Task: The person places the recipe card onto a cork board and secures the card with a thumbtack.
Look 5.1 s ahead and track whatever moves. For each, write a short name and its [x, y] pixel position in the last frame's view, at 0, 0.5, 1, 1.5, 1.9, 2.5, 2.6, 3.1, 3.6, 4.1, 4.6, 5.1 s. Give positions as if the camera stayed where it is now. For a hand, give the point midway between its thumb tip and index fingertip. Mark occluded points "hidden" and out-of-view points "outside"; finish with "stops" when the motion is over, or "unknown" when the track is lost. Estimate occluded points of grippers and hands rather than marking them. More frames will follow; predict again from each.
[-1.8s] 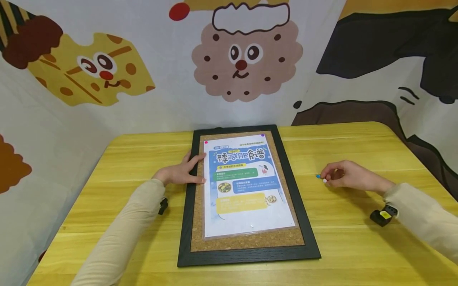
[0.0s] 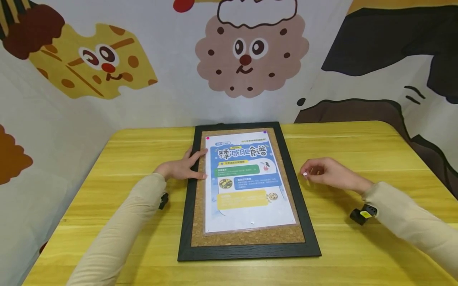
white thumbtack: [305, 173] [292, 174] [279, 179] [266, 185] [258, 189] [242, 196] [240, 197] [228, 204] [216, 217] [210, 224] [207, 229] [207, 230]
right hand: [305, 177] [292, 176] [279, 182] [267, 189] [258, 193] [242, 200] [240, 201] [228, 209] [216, 223] [209, 229] [206, 235] [206, 233]

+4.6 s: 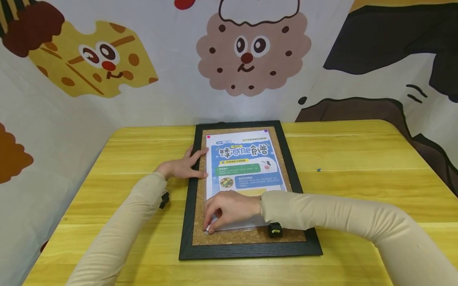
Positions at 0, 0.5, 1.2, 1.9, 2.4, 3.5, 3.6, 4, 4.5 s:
right hand: [207, 234] [207, 232] [209, 232] [210, 232] [210, 232] [209, 232] [210, 231] [210, 230] [217, 222]

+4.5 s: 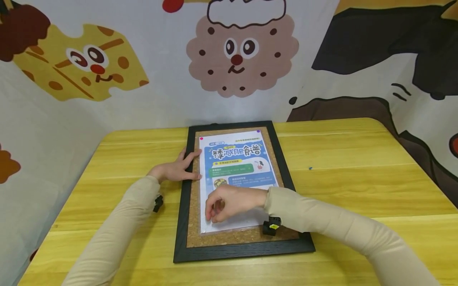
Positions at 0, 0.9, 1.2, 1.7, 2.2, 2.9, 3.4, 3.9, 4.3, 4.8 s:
right hand: [211, 223] [232, 210] [238, 206] [249, 199] [261, 190] [275, 181] [286, 173] [296, 165] [305, 163] [311, 165]

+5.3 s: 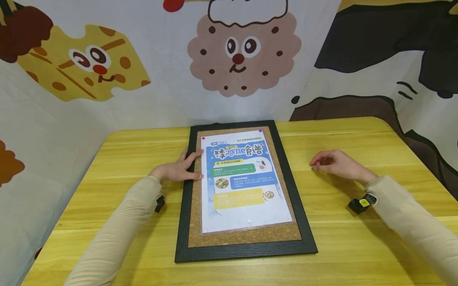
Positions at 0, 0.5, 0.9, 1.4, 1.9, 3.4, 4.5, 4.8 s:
blue thumbtack: [313, 168] [312, 168] [309, 169] [306, 167] [304, 168] [298, 172] [296, 176] [294, 181]
right hand: [315, 166] [313, 169] [310, 168] [307, 167] [304, 170] [298, 172] [298, 176] [296, 182]

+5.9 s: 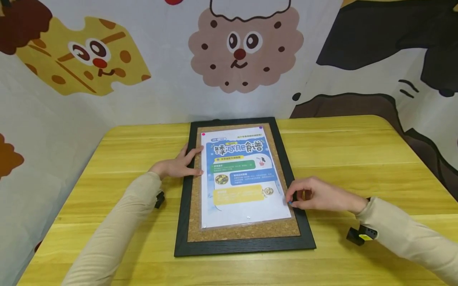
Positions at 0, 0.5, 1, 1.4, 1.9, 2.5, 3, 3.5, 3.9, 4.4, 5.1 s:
blue thumbtack: [290, 203] [289, 211] stops
right hand: [291, 206] [290, 215] [290, 217] [290, 218] [289, 217] [289, 213] [290, 214] [289, 213] [289, 215] [289, 216] [291, 213]

